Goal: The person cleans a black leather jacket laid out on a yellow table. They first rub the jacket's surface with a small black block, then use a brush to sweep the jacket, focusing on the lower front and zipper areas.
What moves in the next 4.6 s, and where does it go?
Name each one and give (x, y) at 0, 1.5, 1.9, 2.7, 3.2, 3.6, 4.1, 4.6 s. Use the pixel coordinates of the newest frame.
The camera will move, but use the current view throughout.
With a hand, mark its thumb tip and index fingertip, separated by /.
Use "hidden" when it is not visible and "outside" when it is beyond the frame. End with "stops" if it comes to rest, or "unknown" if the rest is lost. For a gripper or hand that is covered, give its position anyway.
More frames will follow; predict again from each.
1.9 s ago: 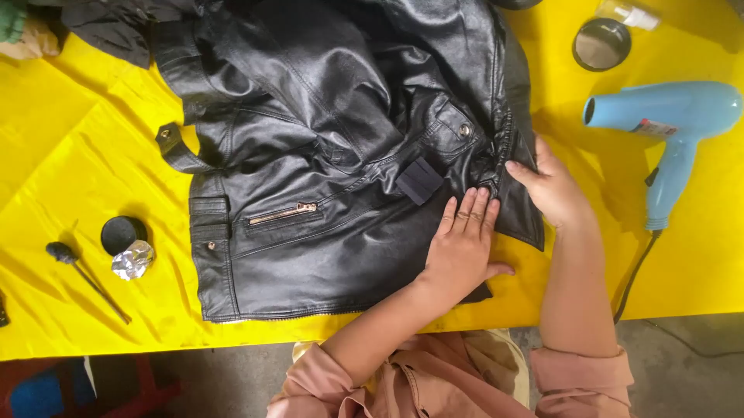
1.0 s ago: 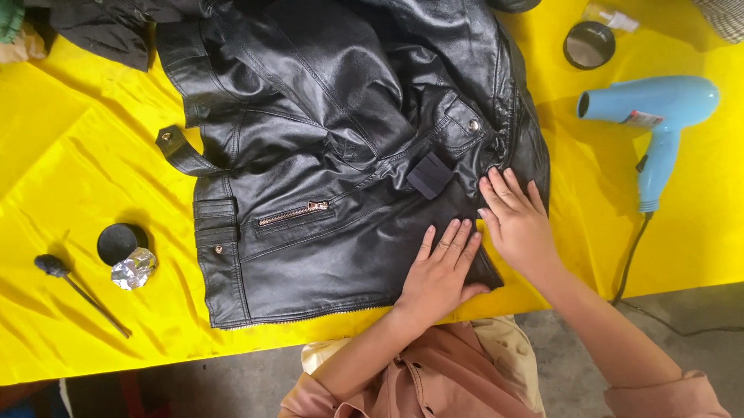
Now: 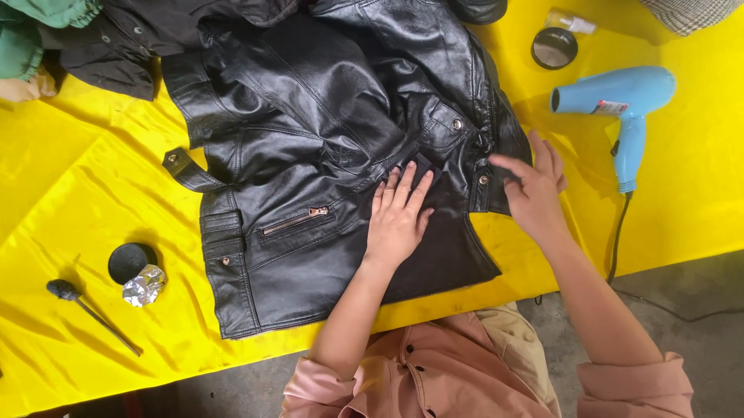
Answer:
small black block: hidden (416, 180) (416, 180) (412, 180) (412, 179) (413, 180) (412, 199) (408, 208)
left hand: (429, 211)/(430, 174) (425, 197)/(416, 173) (425, 194)/(415, 171) (423, 193)/(408, 175) (424, 195)/(412, 170) (422, 195)/(414, 170) (440, 213)/(434, 193) (428, 208)/(420, 213)
right hand: (508, 182)/(491, 159) (486, 91)/(522, 80) (499, 134)/(490, 121) (476, 126)/(459, 112) (529, 183)/(496, 168) (485, 231)/(485, 184) (483, 243)/(472, 208) (486, 246)/(471, 217)

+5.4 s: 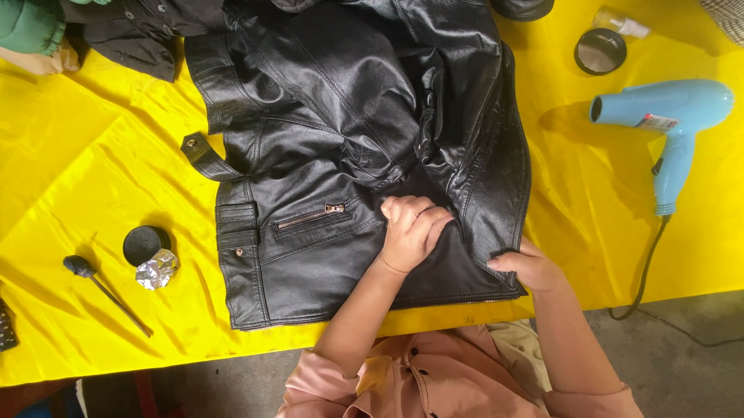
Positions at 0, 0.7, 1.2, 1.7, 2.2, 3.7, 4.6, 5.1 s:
small black block: hidden hidden (444, 177) hidden hidden hidden (480, 183) (473, 188)
left hand: (451, 218)/(444, 216) (449, 214)/(451, 200) (522, 223)/(509, 178) (441, 207)/(459, 176) (489, 192)/(493, 190) (480, 150)/(484, 151) (484, 191)/(486, 189) (474, 197)/(480, 175)
right hand: (486, 263)/(469, 232) (479, 299)/(462, 215) (547, 208)/(535, 193) (531, 199)/(525, 180) (510, 212)/(507, 180) (519, 171)/(511, 145) (526, 175)/(509, 150) (526, 185)/(523, 176)

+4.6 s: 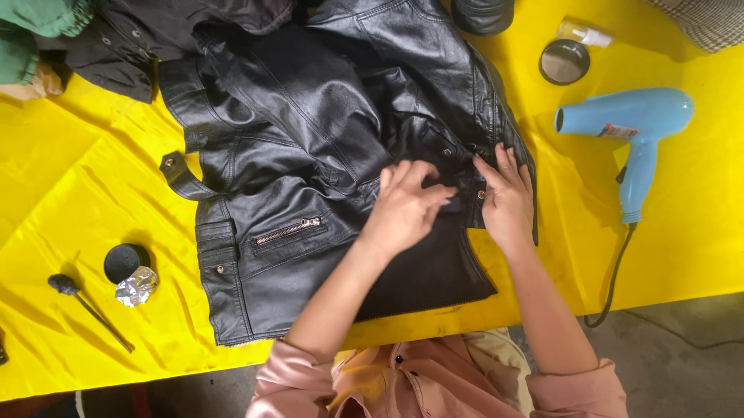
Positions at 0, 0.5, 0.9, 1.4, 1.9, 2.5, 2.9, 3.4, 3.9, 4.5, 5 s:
black leather jacket: (352, 167) (352, 167) (352, 167) (352, 167) (352, 167) (352, 167) (352, 167) (352, 167) (352, 167) (333, 180) (328, 186)
small black block: (443, 193) (439, 197) (439, 198) (438, 200) (436, 200) hidden hidden hidden (387, 223) stops
left hand: (446, 202)/(448, 199) (439, 206)/(444, 185) (440, 206)/(445, 185) (440, 206)/(444, 186) (440, 209)/(445, 188) (441, 205)/(443, 205) (463, 206)/(467, 203) (459, 183)/(468, 179) (418, 223)/(433, 189) (299, 110)/(310, 77) (269, 172)/(277, 165)
right hand: (492, 183)/(475, 159) (491, 193)/(488, 184) (483, 204)/(487, 185) (482, 198)/(483, 191) (480, 193)/(479, 190) (478, 202)/(479, 170) (478, 219)/(484, 168) (474, 230)/(490, 167) (508, 132)/(514, 102) (374, 141)/(382, 142) (315, 254)/(317, 248)

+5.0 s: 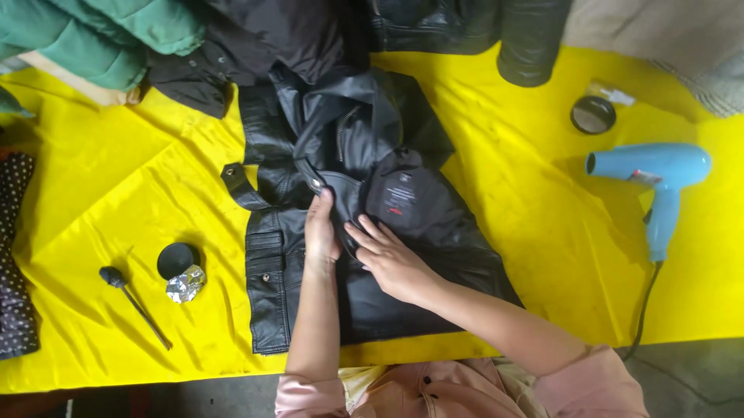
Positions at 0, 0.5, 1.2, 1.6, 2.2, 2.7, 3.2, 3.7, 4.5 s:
black leather jacket: (366, 209) (364, 211) (355, 209) (361, 207) (371, 198) (390, 196) stops
left hand: (326, 189)/(332, 184) (334, 204)/(339, 192) (350, 210)/(349, 209) (341, 203)/(343, 201) (342, 206)/(343, 188) (354, 209)/(358, 195) stops
right hand: (365, 266)/(367, 261) (364, 267)/(371, 267) (367, 248)/(422, 199) (416, 195)/(407, 170) (528, 78)/(529, 85) (501, 240)/(513, 223) (539, 200)/(542, 202) (556, 181)/(554, 181) (517, 228)/(521, 198)

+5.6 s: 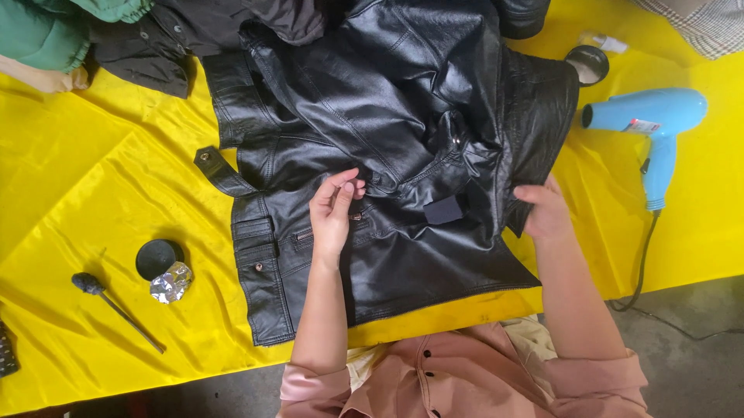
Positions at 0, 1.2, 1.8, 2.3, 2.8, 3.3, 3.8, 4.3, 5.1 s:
black leather jacket: (381, 166) (376, 166) (372, 167) (372, 166) (372, 166) (372, 166) (371, 166) (369, 165) (359, 166)
left hand: (350, 184)/(354, 171) (349, 184)/(355, 172) (349, 184)/(355, 172) (349, 184)/(355, 171) (350, 184)/(355, 172) (350, 184)/(355, 172) (350, 184)/(356, 173) (373, 193)/(384, 182) (422, 222)/(432, 214)
right hand: (515, 193)/(511, 146) (487, 231)/(480, 210) (484, 236)/(472, 209) (484, 238)/(473, 211) (485, 234)/(472, 208) (476, 233)/(469, 206) (470, 230)/(471, 209) (471, 230)/(471, 214) (442, 234)/(444, 219)

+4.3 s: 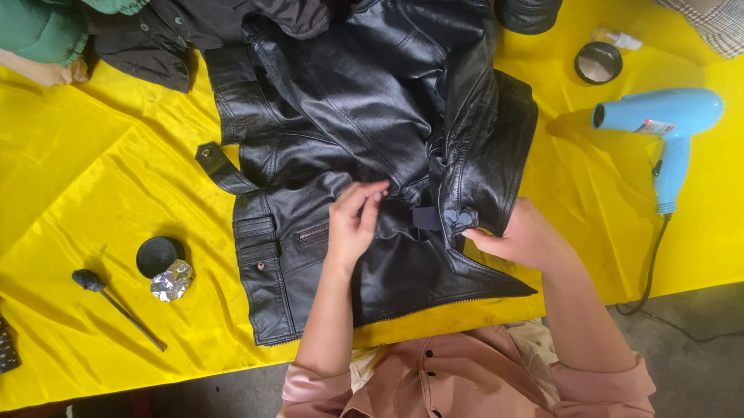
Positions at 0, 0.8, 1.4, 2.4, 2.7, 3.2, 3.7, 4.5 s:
black leather jacket: (374, 164) (364, 165) (361, 165) (366, 165) (374, 164) (392, 165) (391, 164) (398, 166)
small black block: (427, 218) (427, 218) (427, 218) (427, 218) (427, 218) (427, 218) (471, 170) (480, 166)
left hand: (378, 192)/(389, 182) (428, 224)/(438, 216) (427, 220)/(433, 217) (392, 206)/(398, 199) (391, 203)/(397, 197) (434, 218)/(443, 202) (476, 198)/(482, 165) (483, 186)/(484, 185)
right hand: (478, 232)/(478, 215) (447, 235)/(450, 220) (440, 234)/(450, 223) (457, 221)/(465, 207) (477, 205)/(501, 184) (554, 174)/(567, 169) (567, 179)/(561, 191) (577, 180)/(567, 190)

